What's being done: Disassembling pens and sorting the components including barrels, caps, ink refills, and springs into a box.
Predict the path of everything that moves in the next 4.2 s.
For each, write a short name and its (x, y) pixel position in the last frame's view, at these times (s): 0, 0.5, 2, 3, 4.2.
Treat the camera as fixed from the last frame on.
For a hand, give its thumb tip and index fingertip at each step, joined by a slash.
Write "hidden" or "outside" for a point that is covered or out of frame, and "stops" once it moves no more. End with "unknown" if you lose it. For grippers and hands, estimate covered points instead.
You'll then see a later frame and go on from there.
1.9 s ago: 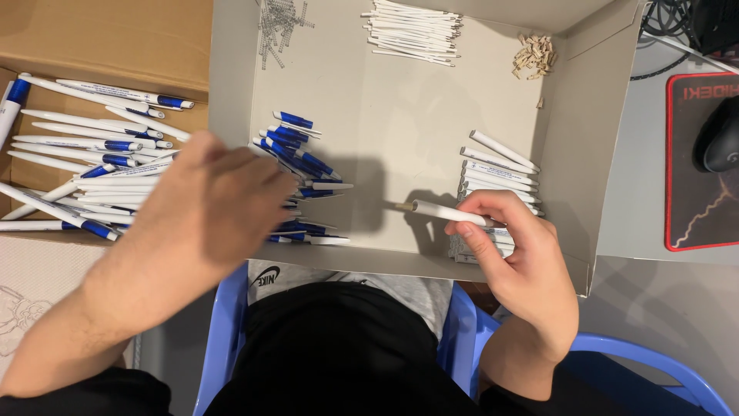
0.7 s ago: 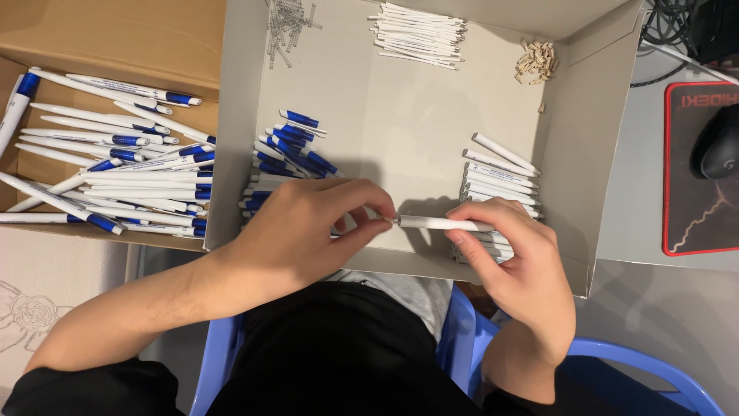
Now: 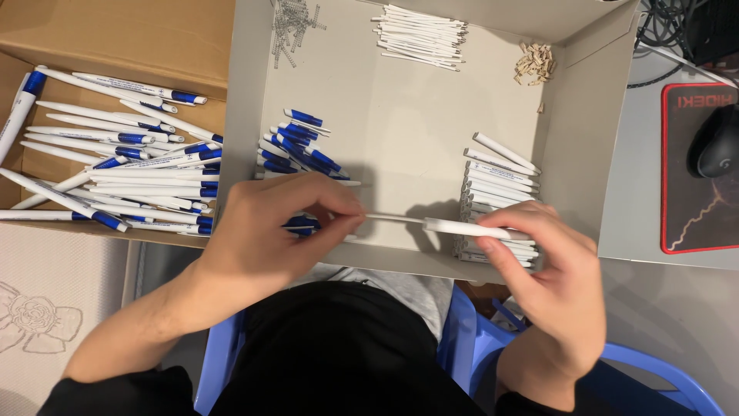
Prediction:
white pen barrel: (476, 230) (509, 223) hidden hidden hidden
thin white ink refill: (406, 220) (382, 210) (399, 220) (387, 197) hidden
left hand: (357, 219)/(357, 222) (313, 208)/(307, 208) (330, 212)/(322, 223) (314, 196)/(312, 199) (313, 190)/(313, 182)
right hand: (480, 237)/(483, 227) (515, 232)/(521, 217) (451, 238)/(439, 230) (457, 232)/(460, 222) (449, 57)/(462, 71)

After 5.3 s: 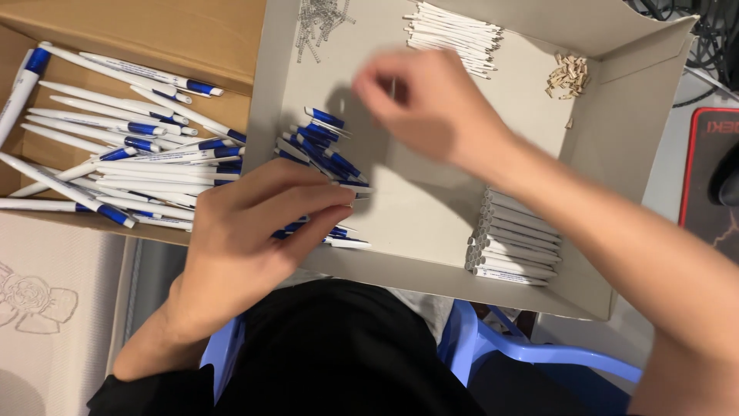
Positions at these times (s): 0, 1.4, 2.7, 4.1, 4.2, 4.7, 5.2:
white pen barrel with blue print: (181, 110) (181, 110) (109, 48) (448, 245) (441, 239) (475, 220) (470, 221)
left hand: (345, 204)/(347, 198) (214, 167)/(210, 164) (110, 63)/(132, 28) (455, 270)/(475, 229) (445, 264)/(457, 238) (405, 222)/(418, 204) (410, 221)/(412, 193)
right hand: (361, 79)/(362, 112) (603, 101)/(583, 90) (523, 236)/(518, 238) (437, 266)/(462, 249) (439, 269)/(462, 230) (506, 227)/(499, 225) (493, 233)/(487, 220)

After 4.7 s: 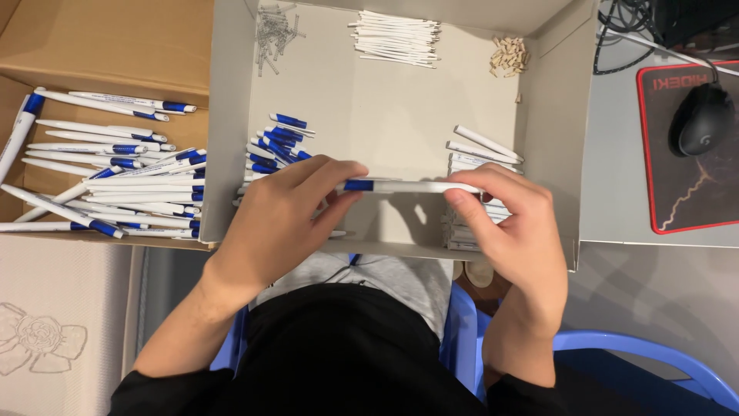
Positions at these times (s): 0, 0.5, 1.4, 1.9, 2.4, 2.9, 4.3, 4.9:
white pen barrel with blue print: (425, 187) (420, 188) (423, 196) (419, 200) (419, 199) (417, 197) (412, 200) (411, 200)
left hand: (357, 194)/(363, 174) (360, 191)/(361, 167) (357, 200)/(356, 180) (356, 203)/(352, 200) (360, 203)/(364, 190) (356, 203)/(358, 193) (353, 207)/(353, 198) (352, 205)/(352, 197)
right hand: (451, 188)/(447, 188) (439, 194)/(433, 184) (445, 194)/(445, 213) (444, 202)/(440, 213) (444, 203)/(433, 204) (438, 205)/(436, 206) (445, 200)/(436, 208) (445, 201)/(434, 207)

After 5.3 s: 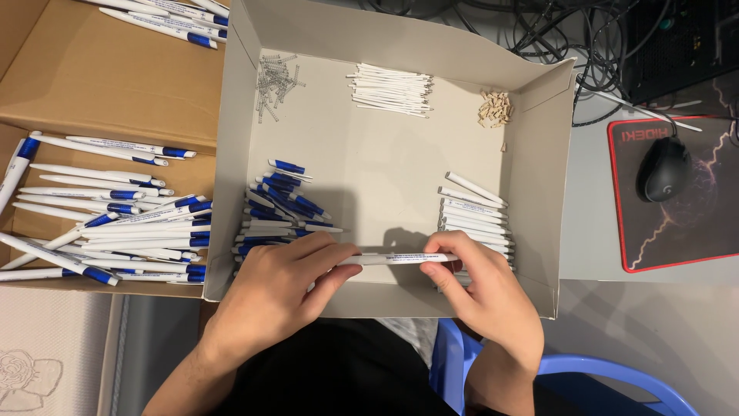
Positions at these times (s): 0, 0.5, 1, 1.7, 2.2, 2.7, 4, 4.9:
white pen barrel with blue print: (409, 258) (408, 259) (406, 262) (407, 261) (406, 263) (406, 266) (420, 262) (407, 274)
left hand: (352, 267)/(351, 258) (351, 267)/(351, 258) (353, 268)/(352, 259) (353, 268)/(354, 259) (355, 271)/(353, 261) (356, 273)/(357, 260) (334, 272)/(359, 252) (354, 282)/(358, 272)
right hand: (429, 264)/(430, 258) (427, 263)/(428, 263) (427, 263)/(425, 267) (426, 266)/(423, 263) (422, 269)/(418, 262) (421, 271)/(419, 266) (422, 270)/(420, 258) (414, 280)/(403, 264)

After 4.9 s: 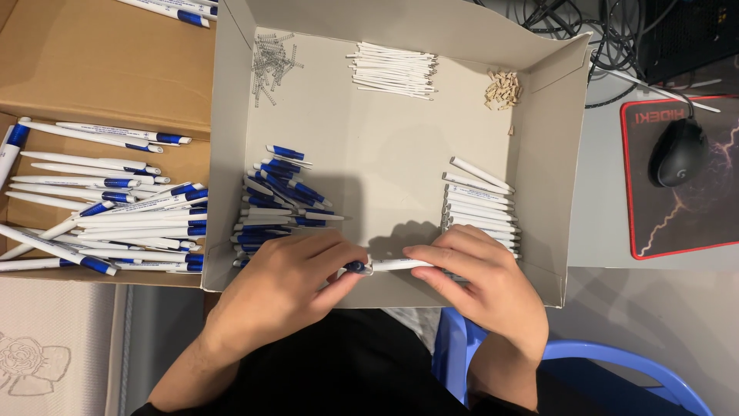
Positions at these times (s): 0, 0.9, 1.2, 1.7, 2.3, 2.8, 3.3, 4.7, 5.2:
white pen barrel with blue print: (410, 263) (465, 247) (485, 234) (480, 235) hidden hidden hidden hidden hidden
blue pen cap with white clip: (357, 267) (295, 266) (268, 260) (260, 255) (266, 258) (288, 276) (241, 258) (265, 230) (273, 241)
thin white ink refill: hidden (369, 251) (347, 239) (341, 233) (345, 236) (369, 263) (329, 238) (340, 205) hidden
small metal spring: hidden hidden (393, 228) (382, 220) (384, 226) (422, 258) hidden hidden hidden
left hand: (356, 272)/(359, 261) (279, 253)/(305, 263) (254, 252)/(284, 256) (277, 241)/(278, 247) (267, 246)/(284, 254) (275, 262)/(305, 268) (261, 248)/(262, 258) (279, 228)/(281, 232) (264, 236)/(293, 216)
right hand: (417, 269)/(406, 253) (474, 252)/(462, 241) (503, 238)/(496, 222) (495, 240)/(500, 232) (483, 248)/(492, 237) (431, 250)/(421, 268) (415, 213)/(410, 211) (365, 203)/(355, 201) (417, 70)/(429, 86)

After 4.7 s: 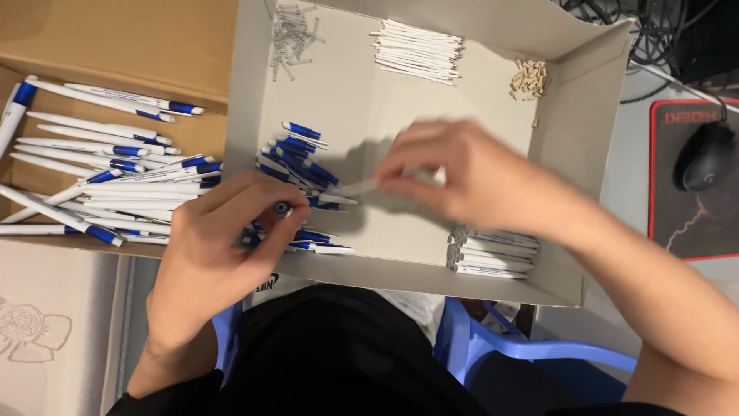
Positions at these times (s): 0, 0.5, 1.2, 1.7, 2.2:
blue pen cap with white clip: (282, 208) (289, 220) (323, 212) (360, 224) (346, 226)
left hand: (296, 207)/(298, 211) (279, 214)/(311, 195) (323, 232)/(316, 208) (355, 232)/(361, 209) (338, 234)/(337, 217)
right hand: (386, 186)/(376, 184) (442, 53)/(455, 71) (399, 158)/(368, 180) (375, 222)/(350, 237) (387, 227)/(348, 221)

